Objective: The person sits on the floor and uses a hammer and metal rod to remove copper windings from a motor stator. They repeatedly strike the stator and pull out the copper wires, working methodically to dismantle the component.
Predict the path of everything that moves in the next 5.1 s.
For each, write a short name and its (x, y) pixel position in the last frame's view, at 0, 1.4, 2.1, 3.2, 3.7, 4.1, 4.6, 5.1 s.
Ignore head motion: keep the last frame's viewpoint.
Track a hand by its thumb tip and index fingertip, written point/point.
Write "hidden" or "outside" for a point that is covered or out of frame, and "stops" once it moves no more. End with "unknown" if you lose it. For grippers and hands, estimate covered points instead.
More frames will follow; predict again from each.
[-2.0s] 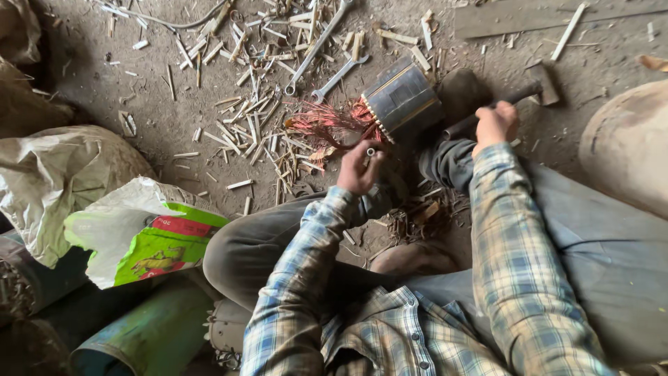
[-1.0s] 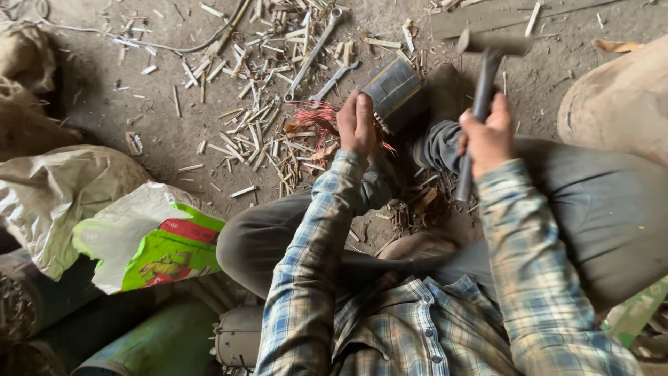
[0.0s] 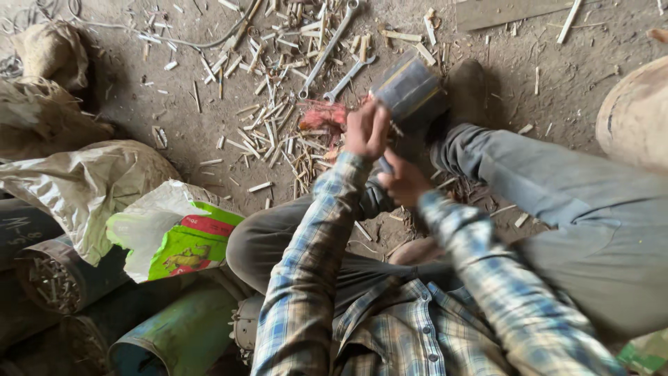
hammer with dark metal handle: (384, 159) (365, 154) (365, 157) (525, 71) (376, 112) (400, 99) (431, 83) (501, 93)
left hand: (382, 110)/(385, 118) (355, 107)/(370, 117) (363, 113)/(372, 114) (375, 107)/(375, 114) (360, 111)/(366, 104) (360, 113)/(358, 119) (286, 98)/(289, 121) (362, 144)/(338, 140)
right hand: (385, 165)/(391, 126) (362, 174)/(361, 142) (357, 171)/(357, 136) (472, 91)/(528, 67) (376, 150)/(374, 104) (328, 194)/(321, 171) (405, 123)/(426, 91) (468, 109)/(505, 86)

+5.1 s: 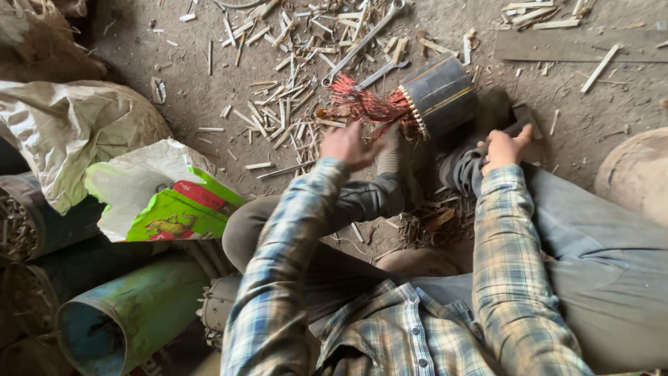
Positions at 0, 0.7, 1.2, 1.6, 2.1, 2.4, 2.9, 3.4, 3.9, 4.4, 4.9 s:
motor stator with copper windings: (438, 97) (435, 91) (436, 94) (436, 94) (433, 93) (439, 93) (440, 91) (437, 97) (437, 105) (419, 112) (424, 112)
left hand: (380, 145)/(355, 136) (377, 145)/(364, 149) (364, 140)/(358, 133) (354, 135)/(351, 132) (329, 117)/(322, 91) (370, 121)/(368, 122) (372, 143)/(372, 141) (390, 149)/(383, 115) (374, 158)/(374, 154) (351, 170)/(352, 167) (343, 171)/(344, 168)
right hand: (490, 134)/(527, 120) (416, 115)/(426, 77) (368, 131)/(367, 105) (362, 126)/(366, 109) (405, 114)/(416, 79) (431, 118)/(461, 73) (425, 131)/(448, 84) (462, 85)/(486, 62) (451, 103)/(464, 87) (413, 139)/(438, 108) (409, 146)/(435, 116)

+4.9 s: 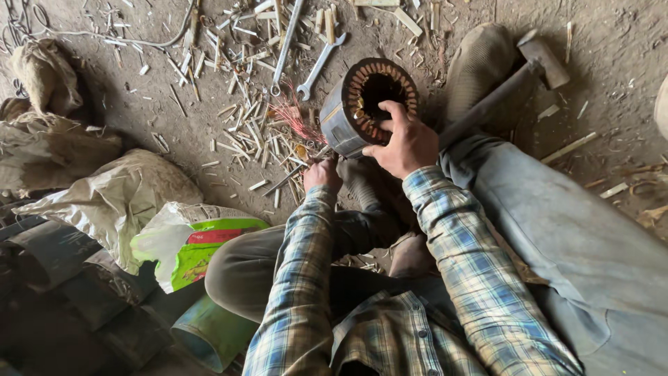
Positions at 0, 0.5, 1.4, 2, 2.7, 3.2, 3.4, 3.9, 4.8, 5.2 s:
motor stator with copper windings: (367, 108) (365, 108) (365, 107) (365, 108) (367, 108) (364, 101) (380, 86) stops
left hand: (332, 171)/(333, 166) (334, 172)/(338, 166) (347, 171)/(340, 168) (344, 170)/(338, 170) (340, 171)/(336, 172) (353, 172)/(353, 169) (371, 162)/(365, 163) (347, 155)/(344, 157) (334, 146)/(333, 154) (355, 147)/(357, 147)
right hand: (366, 150)/(384, 105) (370, 149)/(386, 103) (384, 136)/(400, 92) (373, 143)/(380, 111) (371, 142)/(374, 122) (395, 106)/(396, 83) (430, 95)/(443, 54) (448, 107)/(469, 85) (366, 173)/(361, 172) (392, 130)/(389, 129)

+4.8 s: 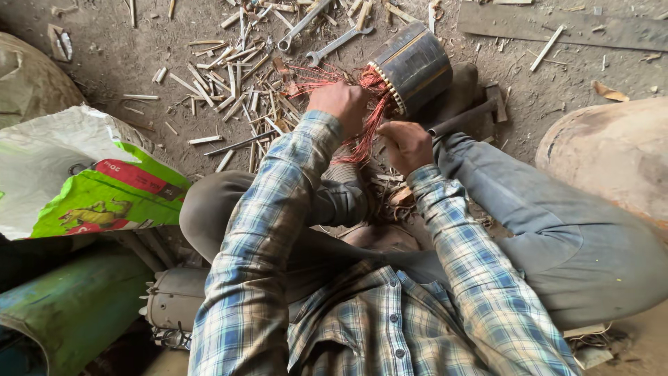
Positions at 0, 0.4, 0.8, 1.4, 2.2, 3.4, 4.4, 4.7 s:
left hand: (353, 105)/(347, 113) (366, 115)/(362, 119) (399, 121)/(389, 123) (401, 127)/(383, 137) (333, 114)/(327, 129) (385, 94)/(386, 101) (376, 150)/(381, 144) (337, 118)/(340, 122)
right hand: (381, 134)/(379, 131) (427, 97)/(424, 97) (423, 95)/(424, 95) (387, 93)/(408, 45) (387, 97)/(408, 52) (386, 96)/(408, 51) (390, 96)/(409, 50) (392, 96)/(410, 51)

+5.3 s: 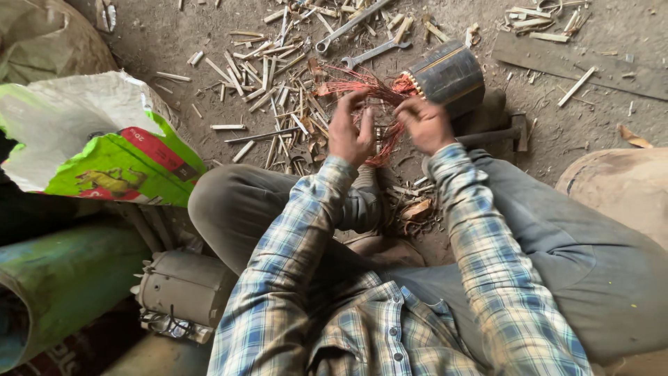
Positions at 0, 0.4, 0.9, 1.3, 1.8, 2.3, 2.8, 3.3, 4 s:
left hand: (373, 112)/(370, 98) (389, 149)/(391, 117) (386, 116)/(379, 94) (441, 106)/(427, 99) (393, 123)/(381, 118) (382, 112)/(377, 114) (384, 118)/(377, 119) (377, 108)/(366, 115) (373, 91)/(365, 102)
right hand: (396, 108)/(395, 107) (492, 71)/(479, 72) (423, 120)/(421, 101) (388, 138)/(386, 133) (393, 147)/(385, 136) (392, 155)/(390, 132) (390, 152)/(386, 128) (395, 147)/(390, 115) (379, 156)/(368, 129)

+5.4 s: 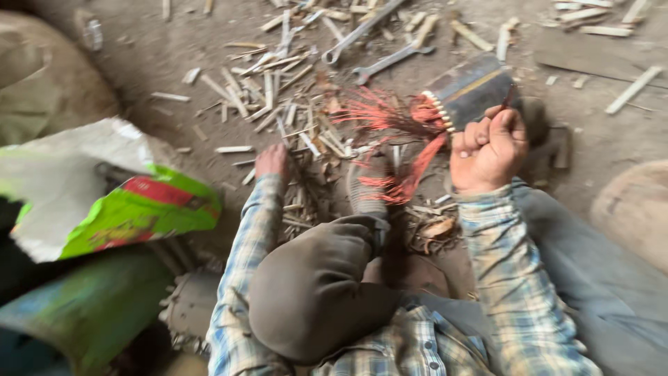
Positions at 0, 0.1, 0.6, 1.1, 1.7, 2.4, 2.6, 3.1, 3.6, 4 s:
thin metal rod: (246, 162) (248, 163) (292, 98) (468, 154) (502, 188) (486, 166) (477, 149) (456, 134) (458, 129) (466, 139)
left hand: (286, 156)/(285, 148) (284, 155)/(282, 149) (269, 131)/(282, 95) (390, 111)/(412, 91) (454, 150)/(444, 143) (489, 87)/(488, 83) (475, 57)/(471, 53) (411, 76)/(403, 77) (375, 116)/(376, 124) (428, 181)/(425, 175)
right hand: (506, 107)/(491, 113) (458, 117)/(447, 124) (433, 137)/(429, 133) (454, 149)/(455, 139) (473, 140)/(469, 117) (472, 139)/(472, 140) (472, 132)/(475, 134) (454, 139)/(466, 135) (459, 132)/(467, 134) (452, 134)/(456, 135)

